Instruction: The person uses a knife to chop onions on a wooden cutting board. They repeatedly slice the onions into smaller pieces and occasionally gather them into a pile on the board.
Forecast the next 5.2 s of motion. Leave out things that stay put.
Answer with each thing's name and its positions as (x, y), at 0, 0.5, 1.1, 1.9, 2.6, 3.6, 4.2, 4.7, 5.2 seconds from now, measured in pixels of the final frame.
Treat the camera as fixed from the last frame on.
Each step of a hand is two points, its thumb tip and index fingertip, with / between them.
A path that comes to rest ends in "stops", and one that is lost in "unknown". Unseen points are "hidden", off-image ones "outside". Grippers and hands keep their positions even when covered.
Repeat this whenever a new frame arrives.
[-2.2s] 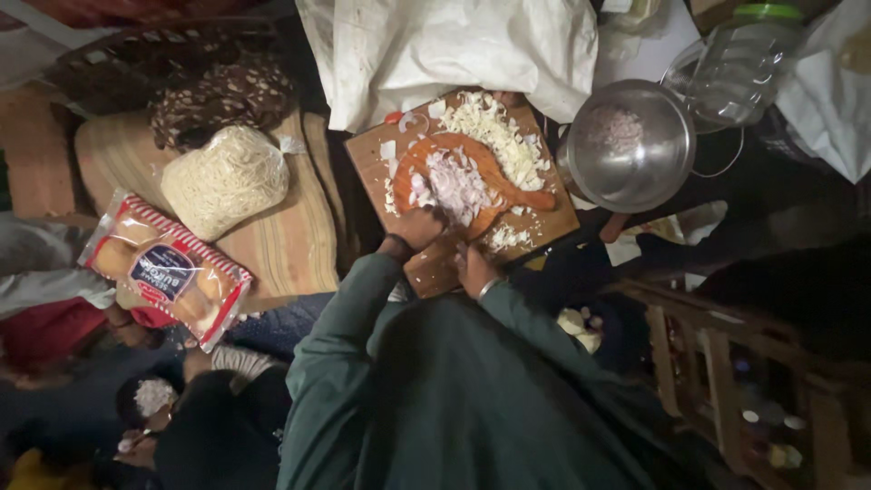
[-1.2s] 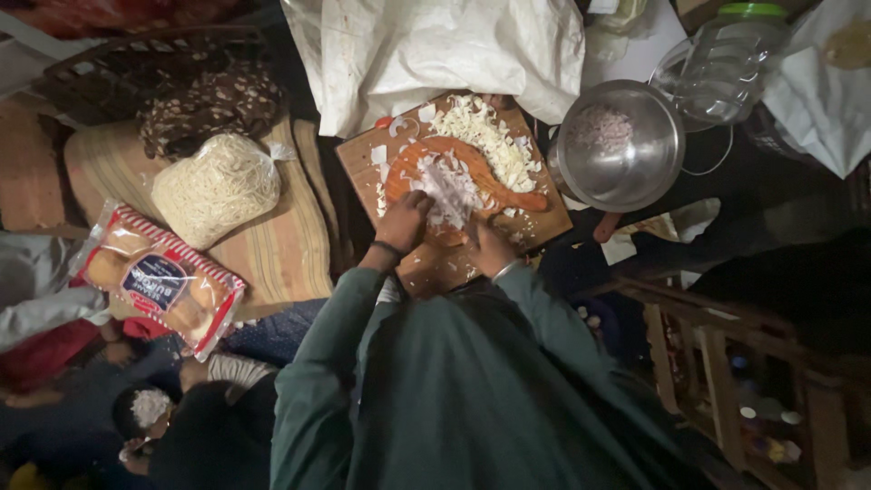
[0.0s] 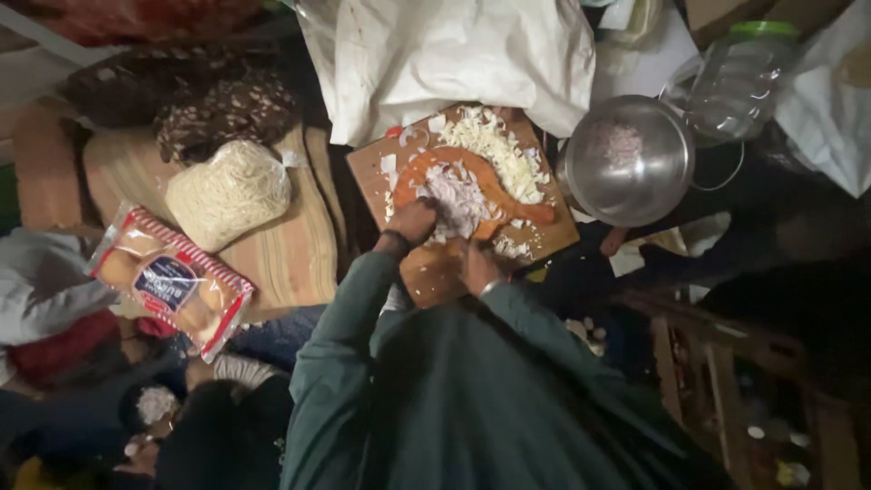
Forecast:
left hand: (429, 216)/(433, 213) (454, 219)/(458, 214) (449, 217)/(451, 214) (449, 224)/(451, 222) (449, 215)/(450, 213) (450, 212)/(454, 208) (443, 230)/(451, 223) (448, 240)/(455, 230) (445, 240)/(443, 233)
right hand: (459, 266)/(467, 238) (475, 248)/(485, 238) (470, 250)/(474, 231) (468, 246)/(475, 242) (472, 249)/(476, 238) (466, 252)/(472, 243) (467, 251)/(480, 249) (468, 249)/(481, 243) (467, 249)/(480, 240)

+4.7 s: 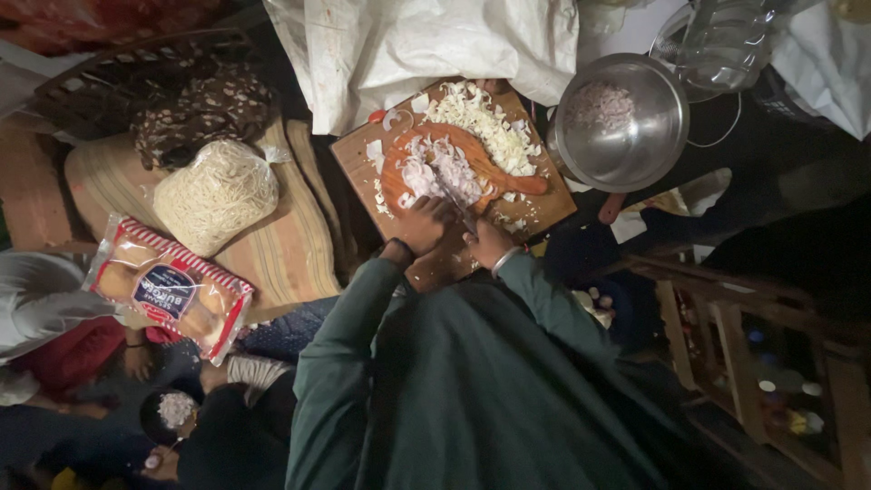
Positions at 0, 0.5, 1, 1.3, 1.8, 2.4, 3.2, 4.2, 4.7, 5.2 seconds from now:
kitchen knife: (456, 204) (457, 208) (458, 212) (457, 215) (458, 218) (451, 214) (451, 210) (450, 203) (459, 164) (491, 186)
left hand: (443, 228)/(449, 218) (441, 229)/(438, 222) (440, 221)/(441, 214) (444, 224)/(442, 220) (441, 220)/(441, 215) (441, 216)/(440, 215) (443, 214)/(444, 210) (421, 220)/(401, 189) (431, 207)/(405, 153) (443, 221)/(409, 156)
right hand: (464, 236)/(478, 229) (464, 237)/(476, 227) (471, 246)/(482, 237) (462, 235)/(467, 234) (468, 245)/(467, 229) (461, 241)/(469, 234) (461, 245)/(470, 242) (460, 236)/(464, 224) (470, 187)/(472, 171) (505, 230)/(503, 210)

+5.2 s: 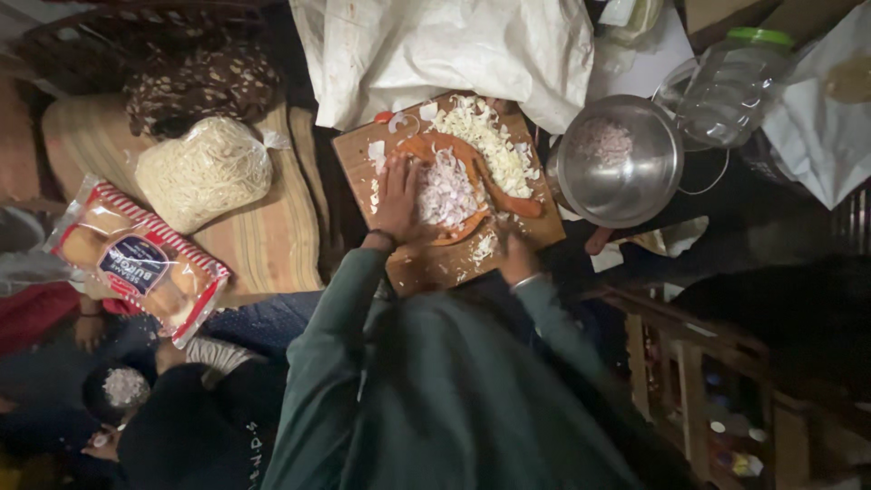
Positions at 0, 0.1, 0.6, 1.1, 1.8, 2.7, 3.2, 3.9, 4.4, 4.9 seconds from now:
kitchen knife: (487, 199) (477, 209) (463, 183) (446, 159) (451, 222) (488, 204) (464, 200) (466, 186) (464, 199) (465, 202)
pile of chopped red onion: (444, 192) (445, 192) (440, 190) (435, 190) (427, 198) (427, 198) (440, 196) (429, 188) stops
left hand: (438, 230)/(413, 161) (437, 222)/(420, 162) (439, 209)/(417, 164) (448, 238)/(401, 171) (414, 241)/(364, 186) (426, 240)/(377, 183) (442, 234)/(416, 168) (458, 216)/(458, 191) (453, 209)/(456, 184) (445, 211)/(451, 191)
right hand: (497, 244)/(497, 224) (480, 248)/(486, 230) (479, 218)/(483, 202) (484, 162)/(477, 158) (489, 220)/(483, 212) (501, 241)/(504, 226) (459, 240)/(468, 231) (474, 229)/(476, 216) (468, 233)/(479, 213) (466, 227)/(473, 220)

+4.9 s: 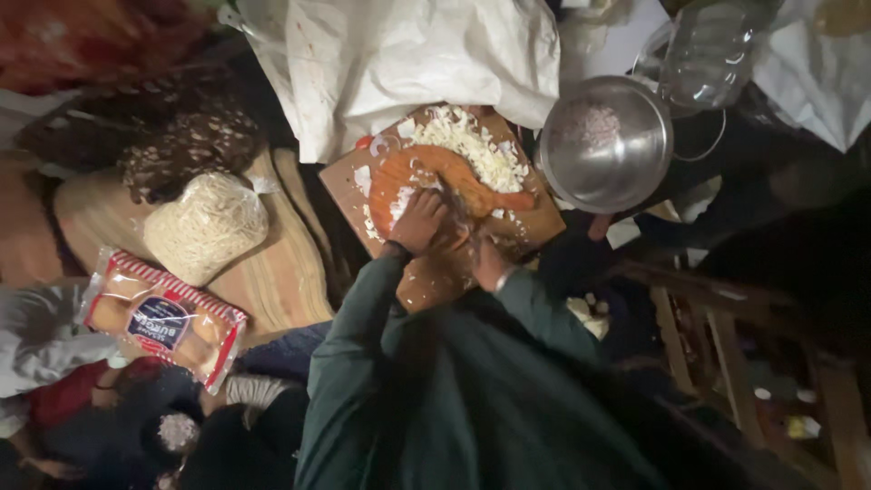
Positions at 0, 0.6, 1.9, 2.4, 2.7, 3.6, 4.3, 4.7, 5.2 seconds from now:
kitchen knife: (461, 215) (458, 214) (449, 216) (449, 213) (443, 207) (438, 205) (443, 214) (445, 221) (441, 211)
left hand: (440, 229)/(443, 208) (442, 230)/(440, 206) (432, 221)/(437, 208) (435, 229)/(435, 210) (431, 223)/(433, 207) (431, 232)/(430, 217) (423, 223)/(425, 207) (422, 222)/(417, 207) (423, 228)/(418, 207)
right hand: (465, 240)/(472, 231) (464, 241)/(460, 227) (460, 241)/(458, 223) (462, 251)/(460, 232) (458, 249)/(455, 232) (451, 253)/(457, 241) (452, 249)/(456, 225) (448, 242)/(449, 224) (454, 247)/(460, 220)

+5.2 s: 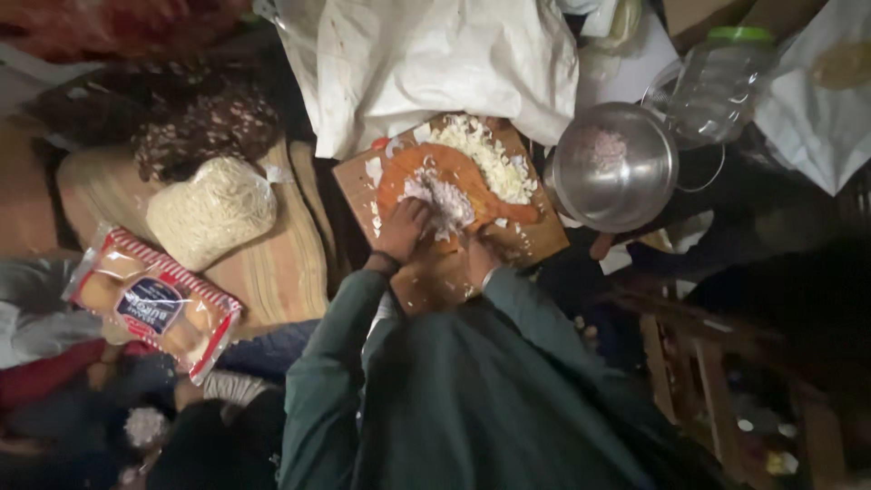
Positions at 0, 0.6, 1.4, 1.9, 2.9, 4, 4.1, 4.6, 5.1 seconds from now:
kitchen knife: (448, 216) (473, 204) (471, 217) (447, 242) (494, 206) (472, 210) (473, 221) (463, 216) (460, 223)
pile of chopped red onion: (438, 203) (450, 202) (438, 204) (461, 227) (451, 229) (450, 213) (444, 215) (454, 213) (455, 213)
round orange cutting board with handle: (434, 196) (434, 196) (434, 196) (463, 218) (446, 218) (453, 204) (465, 193) stops
left hand: (431, 230)/(428, 208) (453, 227)/(434, 181) (421, 195)/(386, 157) (433, 224)/(410, 197) (456, 263)/(424, 206) (453, 245)/(443, 207) (452, 254)/(450, 218) (447, 250)/(442, 225) (450, 247)/(443, 225)
right hand: (457, 253)/(465, 227) (484, 239)/(494, 223) (470, 244)/(485, 234) (450, 261)/(457, 246) (506, 240)/(512, 226) (483, 254)/(490, 250) (480, 261)/(491, 244) (477, 256)/(479, 253) (465, 249)/(469, 238)

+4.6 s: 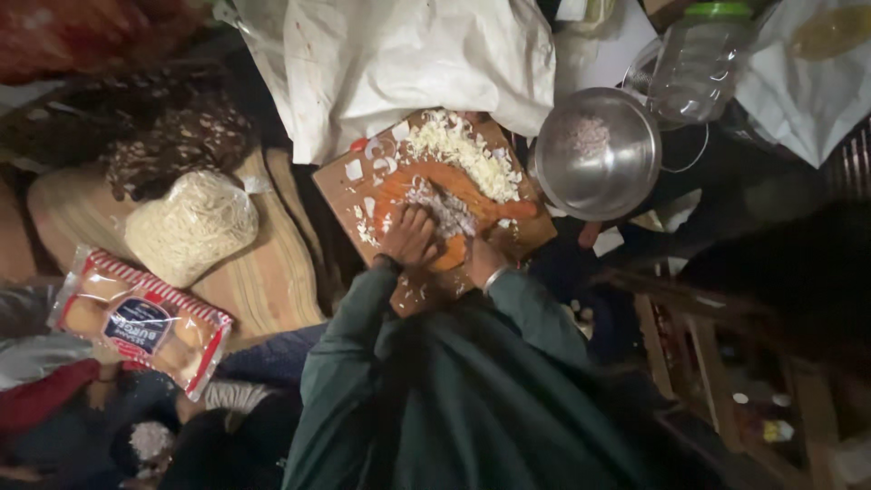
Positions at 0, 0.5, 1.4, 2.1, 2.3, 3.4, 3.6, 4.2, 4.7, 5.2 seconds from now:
pile of chopped red onion: (438, 211) (439, 211) (439, 208) (438, 203) (436, 197) (433, 195) (436, 194) (427, 191) stops
left hand: (435, 249)/(428, 224) (437, 246)/(428, 224) (435, 241)/(427, 216) (420, 233)/(425, 214) (418, 227)/(420, 214) (419, 230)/(418, 210) (421, 223)/(420, 209) (416, 226)/(418, 209) (420, 236)/(424, 221) (424, 233)/(425, 220)
right hand: (466, 252)/(468, 248) (454, 246)/(457, 235) (457, 253)/(463, 242) (454, 259)/(459, 239) (455, 262)/(465, 229) (456, 260)/(460, 236) (454, 256)/(465, 233) (443, 257)/(454, 230) (440, 251)/(450, 228) (446, 254)/(453, 235)

